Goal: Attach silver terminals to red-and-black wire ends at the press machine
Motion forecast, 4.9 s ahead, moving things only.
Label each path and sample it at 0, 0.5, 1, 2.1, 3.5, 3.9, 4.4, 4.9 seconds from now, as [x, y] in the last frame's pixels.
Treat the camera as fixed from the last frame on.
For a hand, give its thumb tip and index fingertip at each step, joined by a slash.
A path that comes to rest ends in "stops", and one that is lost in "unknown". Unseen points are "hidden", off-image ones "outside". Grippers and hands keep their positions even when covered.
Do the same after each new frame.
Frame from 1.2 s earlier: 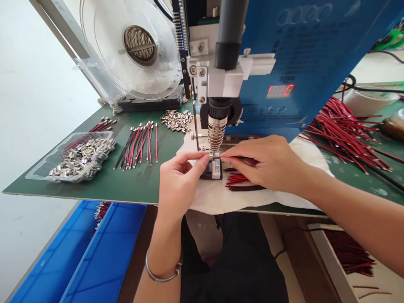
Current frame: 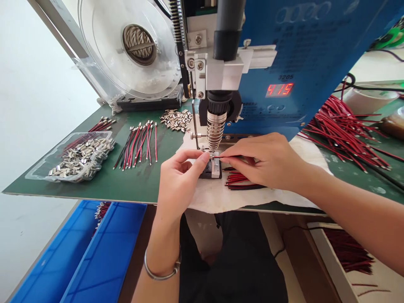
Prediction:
left hand: [209, 153]/[207, 161] [209, 152]/[207, 159] [206, 155]/[206, 159] [204, 152]/[201, 152] [198, 149]/[196, 173] [195, 149]/[196, 174] [195, 150]/[196, 174] [191, 148]/[192, 173]

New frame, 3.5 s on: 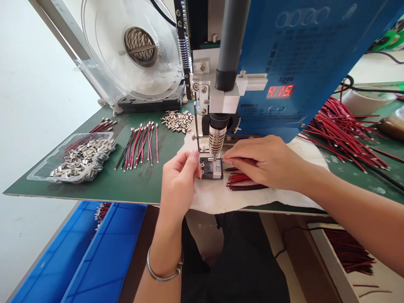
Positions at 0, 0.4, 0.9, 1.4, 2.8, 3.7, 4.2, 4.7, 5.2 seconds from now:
red-and-black wire: [242, 160] [242, 160] [242, 159] [241, 159] [194, 218] hidden hidden hidden hidden
silver terminal: [211, 159] [211, 159] [211, 159] [212, 159] [182, 181] hidden hidden hidden hidden
left hand: [199, 149]/[198, 174] [197, 150]/[197, 174] [197, 151]/[198, 175] [193, 149]/[194, 173] [198, 224]/[209, 235] [156, 145]/[151, 145] [155, 146]/[144, 147] [99, 144]/[95, 145] [94, 156]/[99, 154]
right hand: [228, 157]/[222, 168] [228, 158]/[222, 168] [226, 160]/[222, 169] [229, 158]/[225, 169] [180, 226]/[183, 229] [255, 183]/[259, 154] [256, 180]/[261, 155] [254, 180]/[258, 155] [252, 175]/[256, 155]

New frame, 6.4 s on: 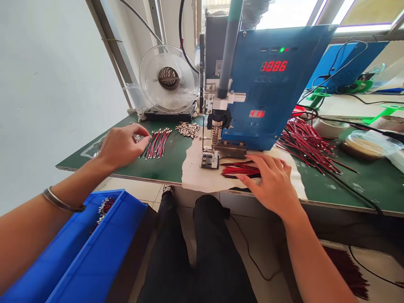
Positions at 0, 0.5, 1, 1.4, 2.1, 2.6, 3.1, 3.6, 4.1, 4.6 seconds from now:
silver terminal: [150, 136] [195, 143] [198, 150] [200, 141] [207, 149] [205, 148] [207, 149] [207, 150] [211, 152] [204, 144]
red-and-black wire: hidden hidden hidden hidden [236, 165] [235, 163] [235, 160] [235, 155] stops
left hand: [148, 139]/[148, 138] [197, 145]/[194, 147] [199, 149]/[194, 151] [201, 143]/[198, 145] [208, 150]/[205, 151] [207, 148]/[203, 150] [207, 150]/[205, 151] [208, 149]/[205, 150] [212, 152]/[209, 153] [204, 142]/[201, 142]
right hand: [239, 172]/[244, 158] [241, 162]/[239, 167] [233, 178]/[237, 177] [234, 175]/[239, 179] [238, 172]/[240, 172] [237, 168]/[239, 168] [230, 164]/[231, 168] [226, 156]/[220, 160] [221, 156]/[219, 159] [222, 153]/[221, 161]

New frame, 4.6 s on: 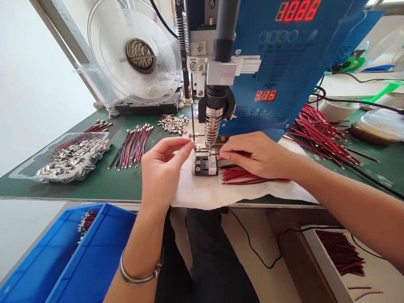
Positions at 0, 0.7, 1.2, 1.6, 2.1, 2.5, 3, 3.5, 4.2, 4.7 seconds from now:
silver terminal: [195, 145] [200, 149] [201, 148] [201, 149] [200, 149] [205, 151] [205, 152] stops
left hand: [195, 142]/[191, 142] [200, 146]/[197, 148] [201, 145]/[198, 149] [200, 147]/[198, 149] [200, 147]/[197, 148] [206, 149]/[202, 150] [205, 149]/[202, 151] [205, 150]/[202, 150] [206, 151]/[203, 151] [207, 153]/[205, 151]
right hand: [221, 155]/[220, 164] [217, 154]/[217, 163] [218, 154]/[219, 162] [218, 152]/[217, 161] [218, 154]/[219, 163] [219, 154]/[216, 161] [219, 153]/[214, 158] [219, 153]/[215, 159] [220, 156]/[217, 164] [221, 154]/[215, 160]

